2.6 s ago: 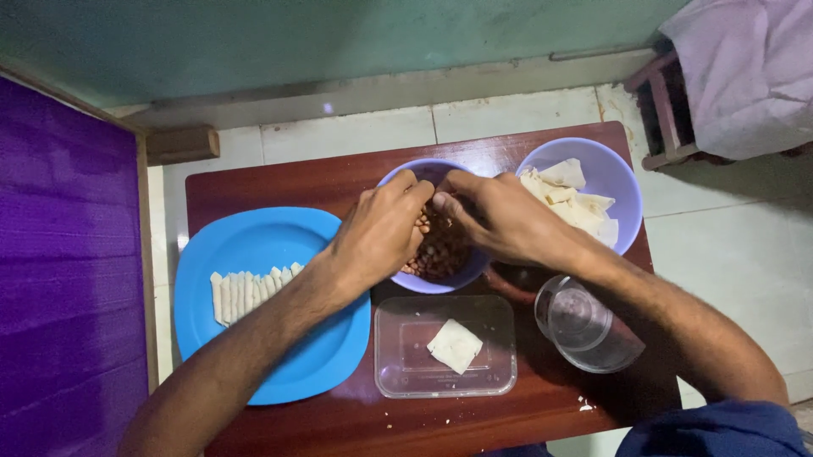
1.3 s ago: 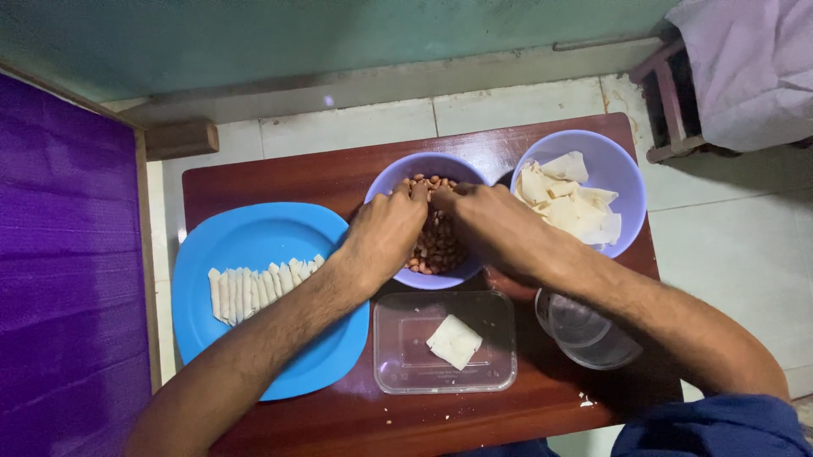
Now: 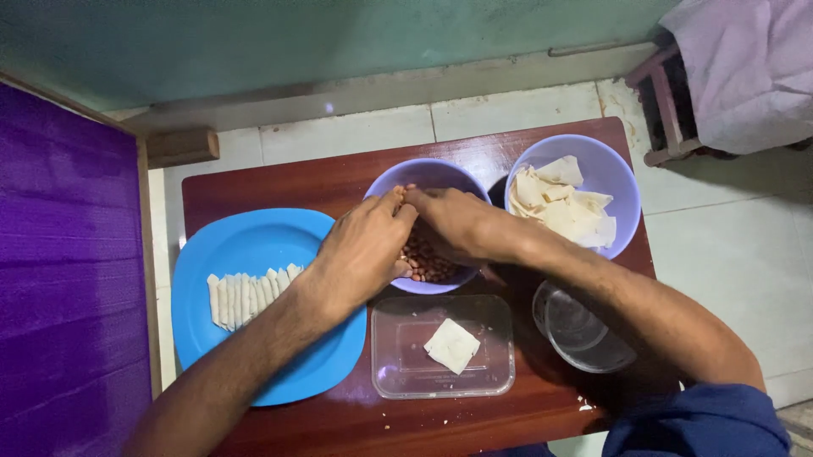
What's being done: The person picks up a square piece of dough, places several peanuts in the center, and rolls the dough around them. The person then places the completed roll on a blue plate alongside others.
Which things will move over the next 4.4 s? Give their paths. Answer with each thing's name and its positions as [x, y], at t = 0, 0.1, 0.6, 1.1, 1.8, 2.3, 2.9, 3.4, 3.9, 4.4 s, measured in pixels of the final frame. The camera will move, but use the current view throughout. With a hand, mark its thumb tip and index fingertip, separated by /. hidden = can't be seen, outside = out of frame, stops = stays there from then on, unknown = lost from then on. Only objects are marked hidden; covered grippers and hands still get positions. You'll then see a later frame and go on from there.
small pinch of peanuts: hidden hidden [437, 204] [434, 254] [439, 252] [445, 255] [477, 364] hidden hidden hidden
left hand: [402, 271]/[404, 220] [400, 270]/[404, 222] [404, 248]/[418, 212] [404, 237]/[412, 223] [424, 304]/[406, 280] [444, 337]/[437, 314] [450, 406]/[451, 381] [452, 392]/[453, 376] [453, 391]/[450, 377] [449, 384]/[451, 378]
right hand: [427, 232]/[401, 201] [438, 235]/[408, 204] [467, 225]/[449, 199] [452, 269]/[448, 268] [448, 264]/[443, 252] [453, 265]/[454, 256] [485, 383]/[476, 365] [470, 373]/[466, 367] [466, 382]/[464, 374] [461, 380]/[462, 373]

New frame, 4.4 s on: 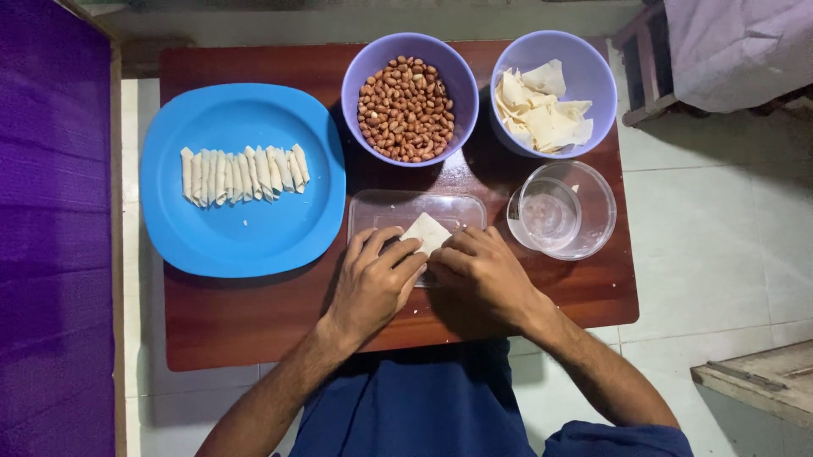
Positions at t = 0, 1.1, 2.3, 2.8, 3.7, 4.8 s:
left hand: [421, 265]/[424, 258] [422, 263]/[424, 260] [416, 261]/[423, 257] [419, 261]/[422, 251] [424, 249]/[421, 251] [423, 244]/[419, 247]
right hand: [433, 266]/[435, 259] [438, 269]/[443, 267] [439, 262]/[441, 260] [432, 258]/[437, 258] [445, 254]/[439, 248] [434, 251]/[429, 242]

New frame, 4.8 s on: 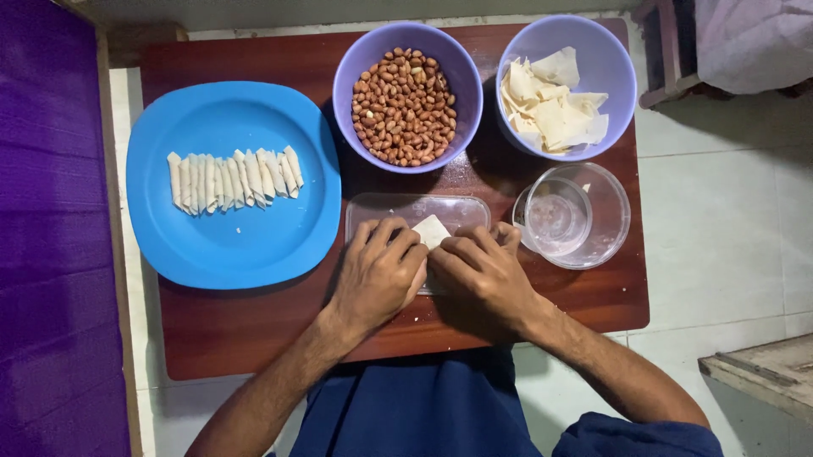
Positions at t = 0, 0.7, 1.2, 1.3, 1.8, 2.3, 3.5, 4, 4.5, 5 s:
square dough wrapper: [431, 232] [431, 230] [431, 229] [431, 228] [429, 225] [429, 220] [431, 213] [429, 214] [429, 212] [427, 221]
left hand: [423, 253]/[419, 256] [424, 251]/[424, 248] [424, 248]/[419, 252] [423, 247]/[421, 248] [426, 243]/[419, 245] [422, 237]/[421, 238] [422, 228]/[420, 225] [422, 229]/[416, 229] stops
right hand: [435, 263]/[429, 254] [433, 260]/[430, 250] [437, 257]/[433, 248] [435, 257]/[426, 246] [436, 249]/[429, 241] [433, 243]/[424, 233] [435, 232]/[425, 220] [437, 229]/[430, 218] [431, 225]/[424, 214] [436, 232]/[430, 220]

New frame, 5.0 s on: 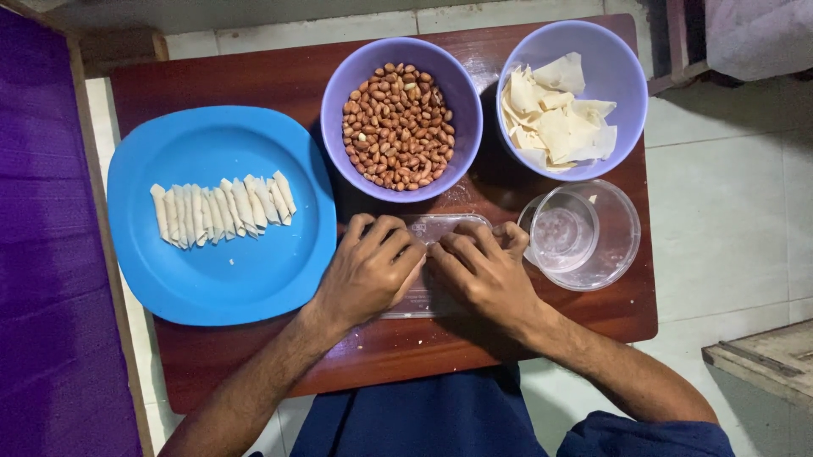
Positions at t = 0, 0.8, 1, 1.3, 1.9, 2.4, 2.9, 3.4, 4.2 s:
square dough wrapper: [427, 254] [423, 277] [424, 282] [417, 283] [408, 262] [403, 253] [407, 261] stops
left hand: [425, 255]/[415, 257] [425, 284]/[429, 268] [423, 296]/[426, 254] [417, 293]/[421, 271] [416, 273]/[418, 252] [412, 268]/[383, 203] [411, 271]/[387, 230] [408, 269]/[366, 261] [408, 274]/[353, 270]
right hand: [437, 262]/[430, 249] [430, 284]/[431, 286] [429, 277]/[429, 294] [421, 275]/[421, 291] [419, 261]/[420, 274] [441, 264]/[432, 244] [556, 309]/[583, 240] [527, 258]/[562, 232] [431, 299]/[443, 287]

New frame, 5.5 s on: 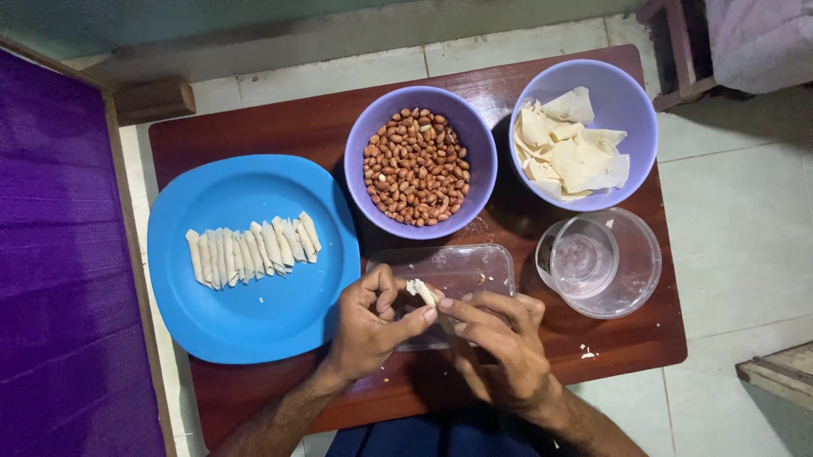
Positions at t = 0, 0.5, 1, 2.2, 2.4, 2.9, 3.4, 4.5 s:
square dough wrapper: [427, 296] [427, 297] [428, 296] [426, 300] [427, 306] stops
left hand: [433, 311]/[383, 313] [433, 315]/[382, 316] [432, 315]/[382, 317] [436, 315]/[386, 311] [443, 321]/[392, 312] [445, 324]/[418, 297] [446, 325]/[426, 299] [442, 319]/[425, 299]
right hand: [451, 340]/[464, 332] [452, 349]/[459, 321] [449, 341]/[458, 327] [436, 332]/[459, 313] [452, 339]/[458, 317] [457, 335]/[469, 313] [452, 320]/[466, 316] [455, 329]/[464, 319]

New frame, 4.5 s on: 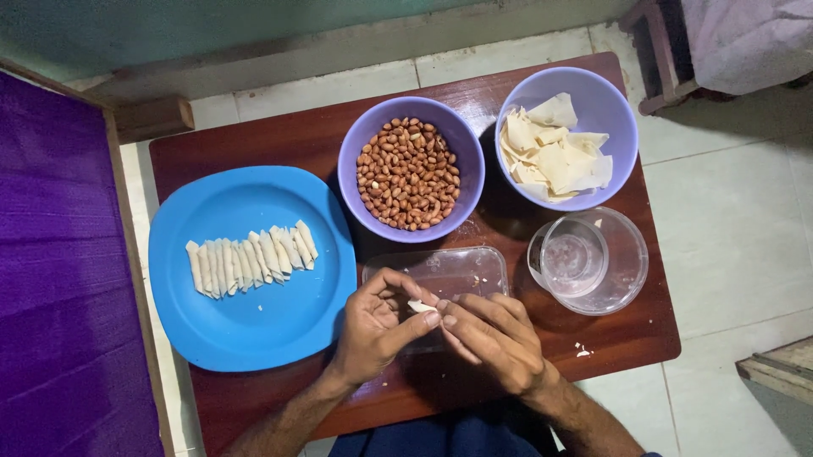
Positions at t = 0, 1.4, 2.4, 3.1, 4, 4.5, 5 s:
square dough wrapper: [424, 307] [421, 319] [255, 264] hidden [282, 260] hidden hidden
left hand: [434, 319]/[418, 300] [423, 327]/[411, 307] [277, 276]/[269, 281] [275, 269]/[269, 278] [276, 266]/[270, 257] [423, 243]/[402, 255] [531, 171]/[530, 155]
right hand: [448, 328]/[455, 317] [438, 326]/[448, 307] [297, 240]/[289, 247] [283, 230]/[280, 235] [306, 223]/[286, 222] [613, 135]/[604, 117] [533, 155]/[533, 131]

